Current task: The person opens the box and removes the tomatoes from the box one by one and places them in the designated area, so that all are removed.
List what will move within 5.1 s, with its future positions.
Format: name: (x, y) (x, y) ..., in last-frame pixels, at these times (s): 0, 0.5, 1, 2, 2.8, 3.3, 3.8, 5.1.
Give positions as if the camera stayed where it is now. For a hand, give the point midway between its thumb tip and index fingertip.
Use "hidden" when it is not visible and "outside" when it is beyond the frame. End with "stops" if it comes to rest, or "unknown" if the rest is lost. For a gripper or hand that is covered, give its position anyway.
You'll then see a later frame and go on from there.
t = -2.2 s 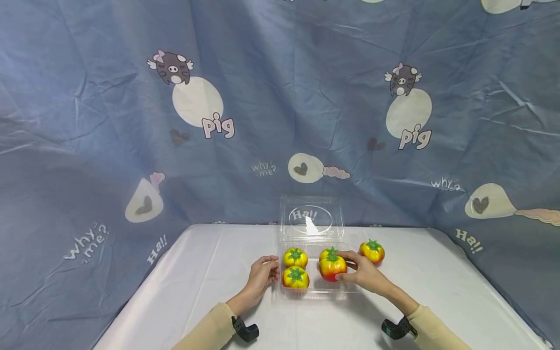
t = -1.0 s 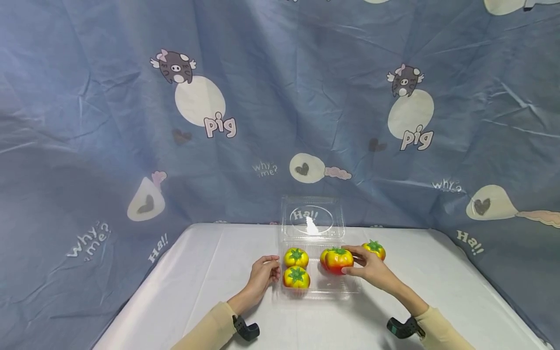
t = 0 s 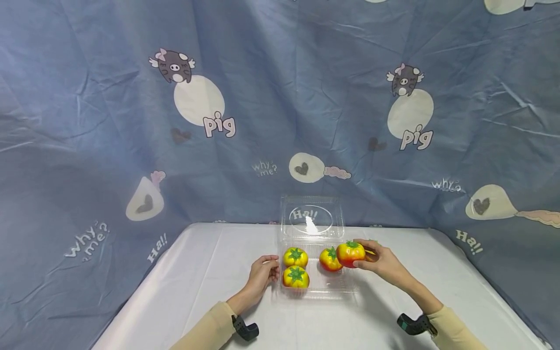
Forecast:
yellow-red tomato: (351, 254) (359, 251) (365, 250) (382, 246) (393, 245) (397, 246) (400, 247) (400, 250)
right hand: (348, 253) (356, 250) (363, 249) (379, 244) (389, 242) (393, 243) (396, 244) (397, 248)

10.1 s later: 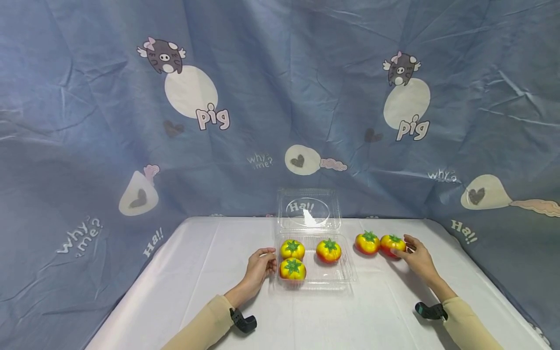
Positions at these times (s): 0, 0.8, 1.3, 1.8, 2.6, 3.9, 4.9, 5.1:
right hand: (393, 243) (393, 239) (390, 235) (381, 233) (365, 233) (344, 238) (333, 244) (331, 245)

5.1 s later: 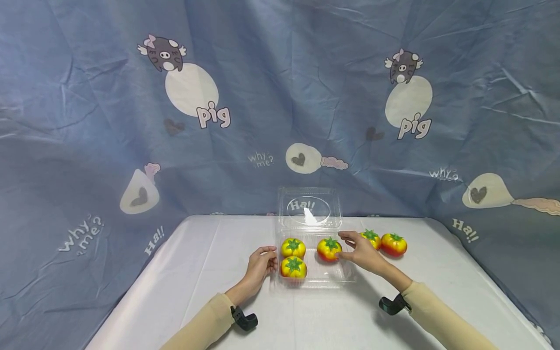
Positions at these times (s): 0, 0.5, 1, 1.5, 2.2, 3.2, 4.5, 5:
right hand: (332, 244) (328, 245) (326, 247) (325, 247) (323, 245) (320, 249) (320, 245) (320, 243)

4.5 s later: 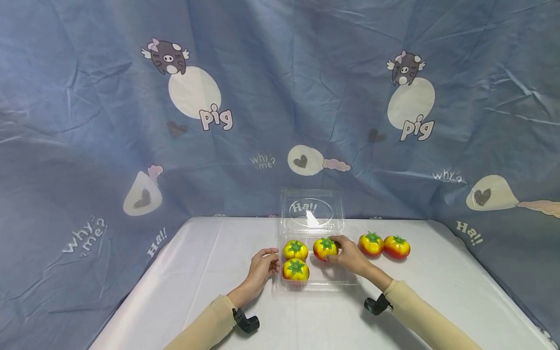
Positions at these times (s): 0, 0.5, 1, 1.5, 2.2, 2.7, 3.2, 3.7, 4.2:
yellow-red tomato: (326, 249) (327, 247) (327, 247) (329, 248) (335, 249) (342, 248) (349, 249) (359, 247) (369, 245)
right hand: (322, 247) (323, 245) (324, 245) (326, 246) (332, 246) (338, 246) (346, 247) (356, 245) (366, 243)

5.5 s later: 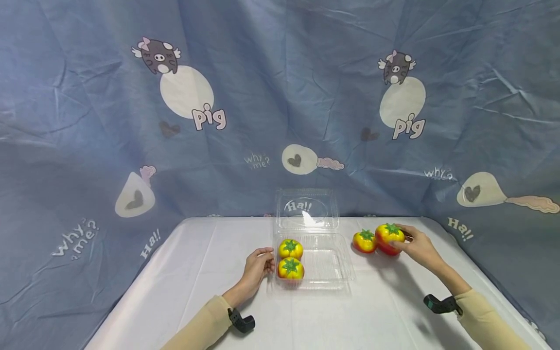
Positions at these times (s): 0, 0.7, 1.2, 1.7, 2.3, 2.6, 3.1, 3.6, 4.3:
yellow-red tomato: (389, 235) (403, 232) (407, 231) (413, 233) (416, 238) (416, 240) (416, 241) stops
right hand: (387, 233) (399, 230) (404, 229) (409, 231) (413, 236) (414, 238) (413, 239) (412, 243) (413, 245)

